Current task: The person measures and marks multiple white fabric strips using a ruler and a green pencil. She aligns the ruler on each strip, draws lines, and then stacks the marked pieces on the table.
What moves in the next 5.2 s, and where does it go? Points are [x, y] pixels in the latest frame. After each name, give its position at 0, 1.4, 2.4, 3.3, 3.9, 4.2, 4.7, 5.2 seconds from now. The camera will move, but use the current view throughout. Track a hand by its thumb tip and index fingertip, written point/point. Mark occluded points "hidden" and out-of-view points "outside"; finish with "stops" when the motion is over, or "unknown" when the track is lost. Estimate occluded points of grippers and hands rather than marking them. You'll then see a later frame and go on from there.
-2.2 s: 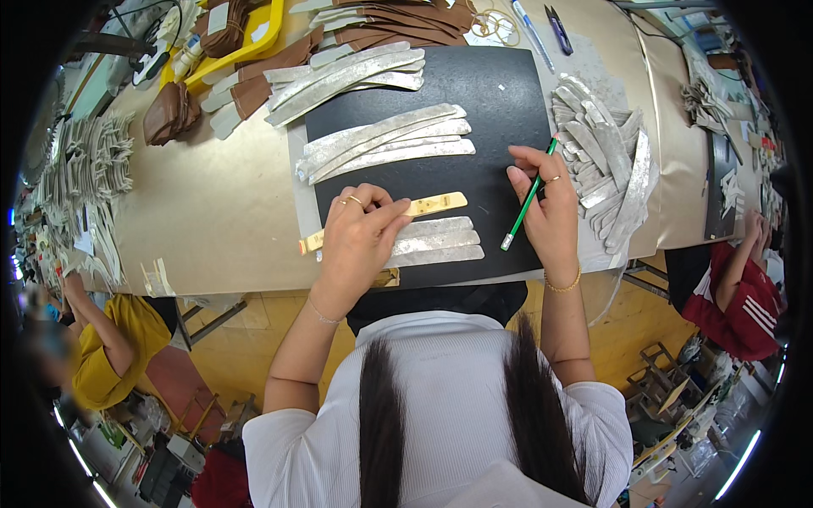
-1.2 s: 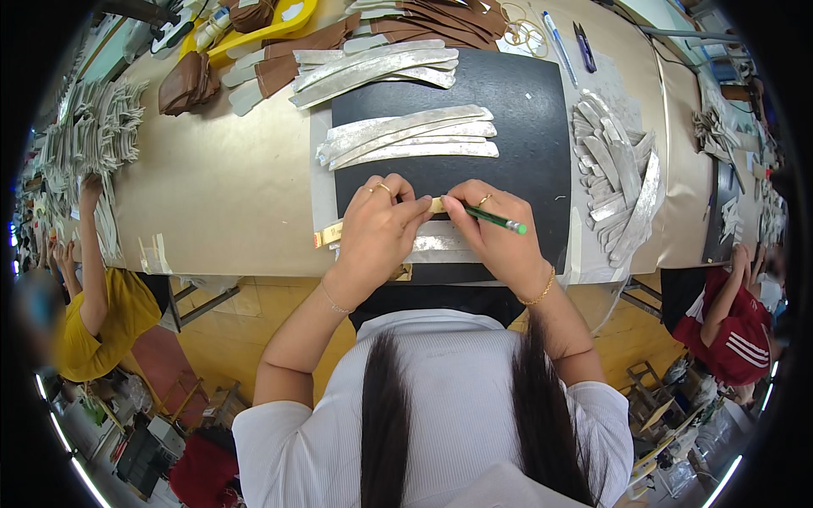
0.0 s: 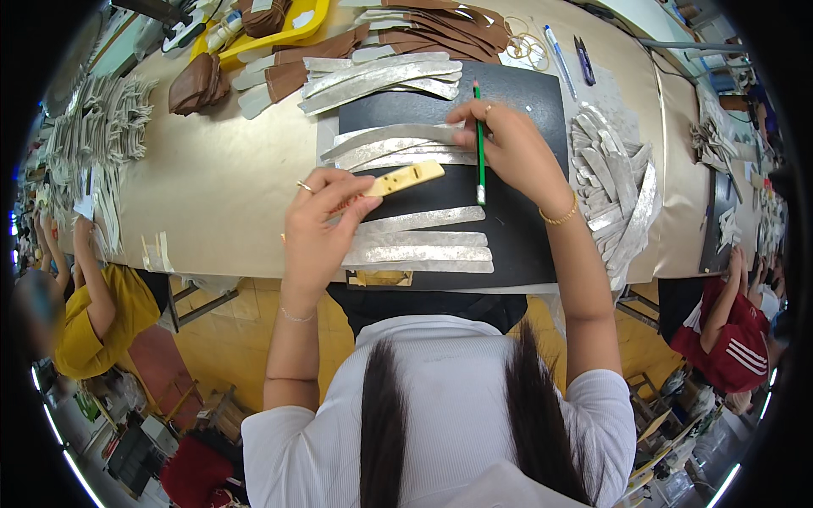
green pencil: [480, 144] [528, 191] [466, 192] [509, 170] [515, 189] [530, 200] [534, 215] [482, 204]
yellow ruler template: [368, 190] [390, 208] [383, 211] [337, 197] [366, 208] [386, 200] stops
white fabric strip: [396, 132] [402, 207] hidden [401, 219] stops
white fabric strip: hidden hidden hidden [413, 161] [399, 201] stops
left hand: [373, 202]/[369, 183] [410, 211]/[410, 196] [416, 212]/[416, 204] [352, 204]/[347, 189] [389, 213]/[386, 197] [409, 209]/[408, 194] [411, 208]/[412, 193] [411, 205]/[416, 198]
right hand: [454, 138]/[457, 128] [496, 174]/[501, 154] [430, 198]/[438, 193] [484, 159]/[490, 151] [483, 178]/[487, 169] [512, 180]/[518, 171] [493, 185]/[493, 159] [435, 195]/[441, 194]

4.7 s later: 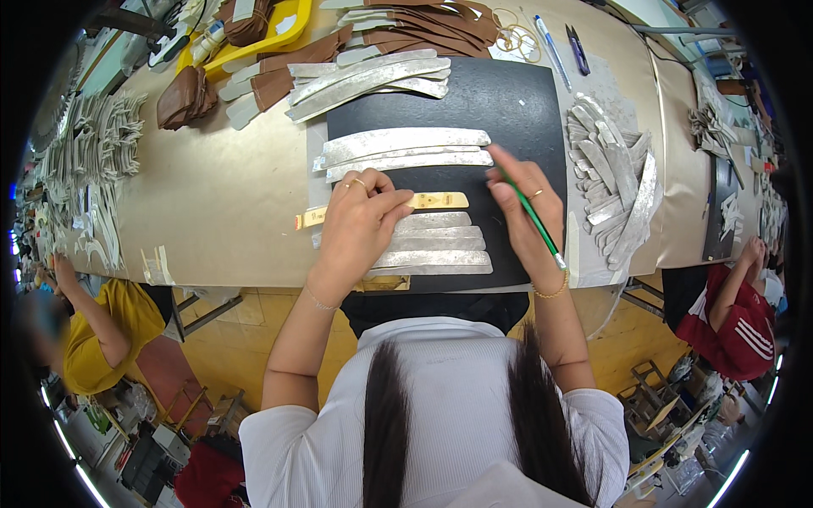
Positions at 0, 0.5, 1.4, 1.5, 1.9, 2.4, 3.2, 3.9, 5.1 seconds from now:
green pencil: [531, 213] [477, 204] [492, 154] [491, 155] [509, 179] [471, 194] [520, 197] [522, 203] [449, 188]
yellow ruler template: [382, 203] [377, 204] [338, 196] [324, 195] [310, 184] [332, 193] [375, 191] stops
white fabric strip: hidden hidden [404, 145] [404, 145] [409, 153] [392, 185] hidden hidden hidden
left hand: [405, 210]/[406, 195] [406, 207]/[411, 200] [357, 198]/[354, 184] [338, 196]/[334, 183] [320, 187]/[315, 173] [346, 194]/[344, 178] [398, 198]/[399, 184] [402, 195]/[404, 182] [409, 193]/[406, 186]
right hand: [488, 184]/[486, 157] [428, 197]/[435, 196] [477, 144]/[476, 128] [476, 144]/[474, 131] [483, 163]/[483, 153] [460, 182]/[453, 182] [494, 173]/[500, 165] [490, 179]/[496, 164] [414, 184]/[425, 184]

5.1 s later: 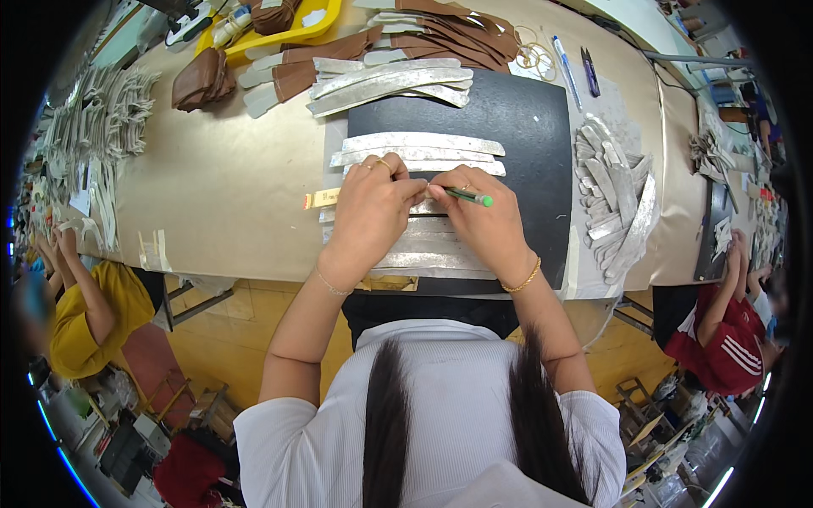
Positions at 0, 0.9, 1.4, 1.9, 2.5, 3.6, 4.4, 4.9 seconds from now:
green pencil: [462, 194] [573, 190] [574, 190] [512, 118] [501, 114] [572, 163] [487, 128] [510, 138]
yellow ruler template: [386, 189] [425, 137] [429, 136] [419, 137] [416, 136] [414, 152] [405, 152] [405, 152]
left hand: [421, 196]/[419, 189] [438, 149]/[438, 138] [441, 151]/[443, 137] [445, 150]/[446, 137] [445, 149]/[446, 138] [430, 164]/[430, 149] stops
right hand: [429, 188]/[439, 189] [537, 170]/[527, 173] [536, 168]/[528, 170] [467, 130]/[475, 136] [466, 127]/[472, 129] [526, 145]/[522, 144] [449, 141]/[461, 145] [466, 143]/[471, 144]

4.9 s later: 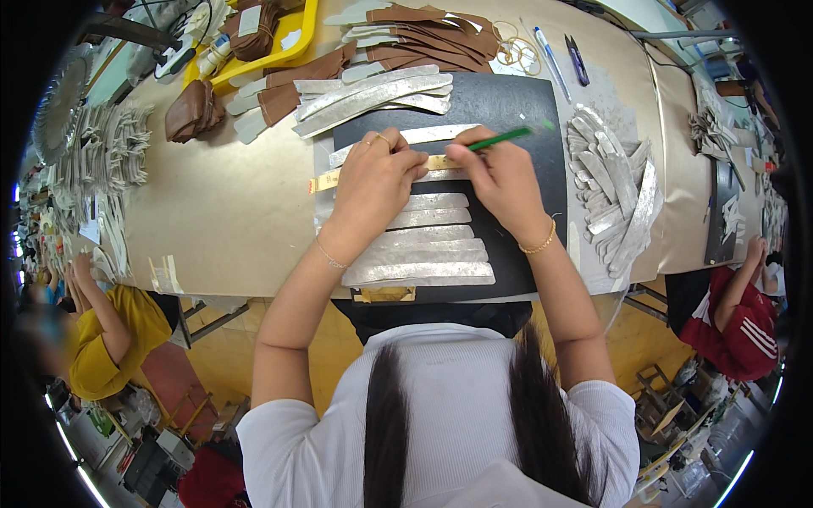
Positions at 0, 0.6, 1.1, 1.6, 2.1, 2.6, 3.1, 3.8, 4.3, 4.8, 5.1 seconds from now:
green pencil: [495, 140] [577, 203] [572, 202] [568, 197] [493, 152] [499, 141] [502, 157] [463, 147] [465, 149] [489, 170] [487, 172]
yellow ruler template: [390, 166] [410, 168] [413, 173] [411, 173] [404, 173] [403, 173] [245, 200] stops
white fabric strip: [408, 135] [408, 135] [408, 135] [408, 135] [408, 135] [408, 135] [408, 135] [395, 144] [398, 149] [412, 171] [411, 167]
white fabric strip: [427, 151] [427, 151] [427, 151] [427, 151] [427, 151] [427, 151] [427, 151] [427, 151] [395, 164] hidden hidden
left hand: [422, 170]/[421, 162] [430, 176]/[430, 160] [432, 181]/[434, 168] [434, 179]/[436, 167] [437, 178]/[438, 169] [436, 176]/[437, 166] [255, 189]/[246, 181] [336, 151]/[333, 146] [344, 165]/[337, 164] [363, 183]/[355, 171] [363, 189]/[353, 175]
right hand: [451, 150]/[457, 150] [536, 172]/[532, 168] [535, 172]/[531, 167] [523, 172]/[520, 168] [454, 160]/[460, 157] [462, 152]/[463, 153] [484, 146]/[491, 132] [455, 136]/[456, 130] [455, 146]/[462, 137] [477, 172]/[485, 159] [473, 176]/[483, 163]

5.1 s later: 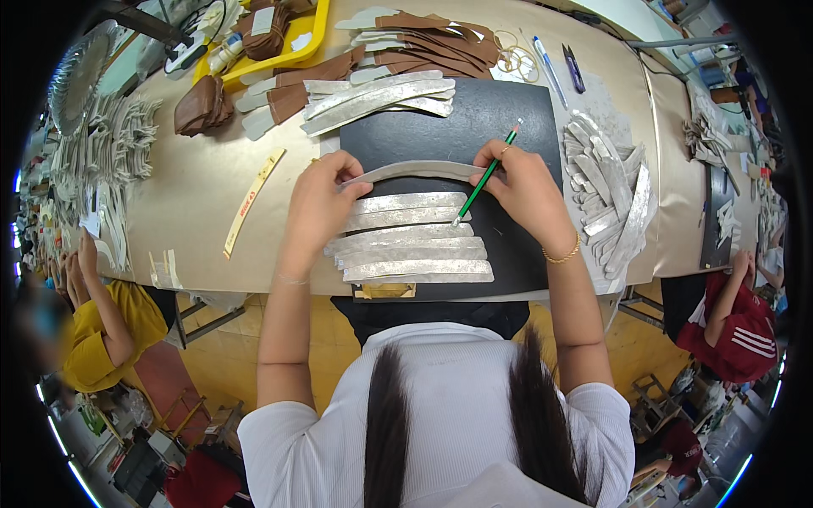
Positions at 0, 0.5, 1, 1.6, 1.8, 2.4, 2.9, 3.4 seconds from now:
green pencil: [486, 174] [453, 200] [454, 212] [450, 203] [446, 209] [470, 242] [473, 235] [424, 224]
white fabric strip: [414, 168] [392, 200] [389, 211] [388, 200] [387, 200] [398, 236] [396, 236] [389, 230]
left hand: [366, 188]/[357, 175] [341, 211]/[333, 200] [341, 223]/[333, 214] [343, 215]/[332, 209] [341, 212]/[334, 210] [350, 255]/[333, 234] [362, 258]/[346, 235] [359, 250]/[348, 228]
right hand: [473, 177]/[483, 165] [455, 202]/[451, 189] [452, 217]/[447, 198] [443, 220]/[443, 196] [446, 222]/[446, 198] [467, 253]/[469, 224] [468, 245]/[467, 220] [422, 235]/[416, 211]

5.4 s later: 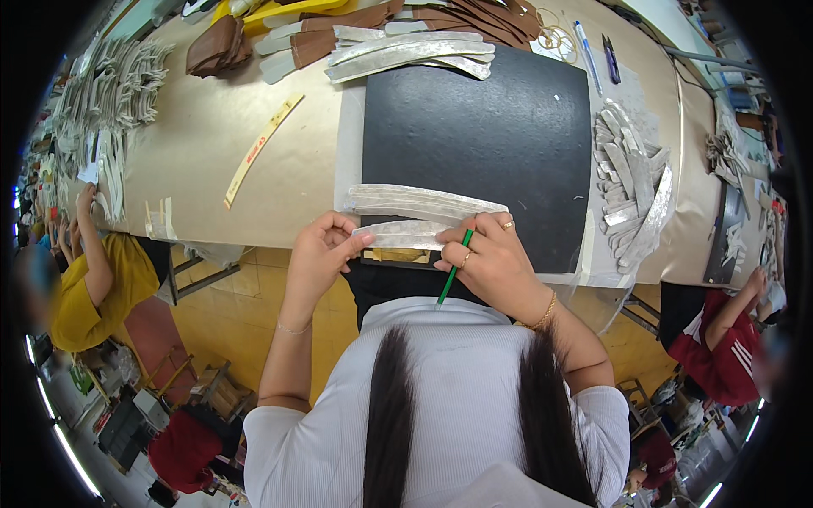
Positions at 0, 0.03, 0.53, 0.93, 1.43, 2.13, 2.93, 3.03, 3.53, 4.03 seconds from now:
green pencil: [456, 263] [457, 263] [463, 255] [471, 257] [464, 249] [449, 210] [639, 215] [659, 216] [659, 192] [675, 215]
white fabric strip: [426, 198] [426, 198] [426, 198] [426, 198] [426, 198] [419, 201] [652, 168] [671, 175] [678, 162] [690, 193]
left hand: [371, 231]/[357, 233] [370, 230]/[357, 232] [370, 233]/[364, 229] [363, 244]/[359, 234] [369, 238]/[356, 235] [362, 214]/[356, 189] [407, 173]/[411, 133] [415, 175]/[421, 137] [414, 176]/[419, 146] [405, 171]/[409, 145]
right hand: [440, 264]/[452, 257] [440, 264]/[452, 258] [444, 255]/[451, 241] [455, 260]/[450, 242] [458, 248]/[464, 241] [444, 216]/[446, 185] [627, 206]/[648, 204] [650, 204]/[664, 207] [652, 179]/[661, 191] [667, 202]/[674, 210]

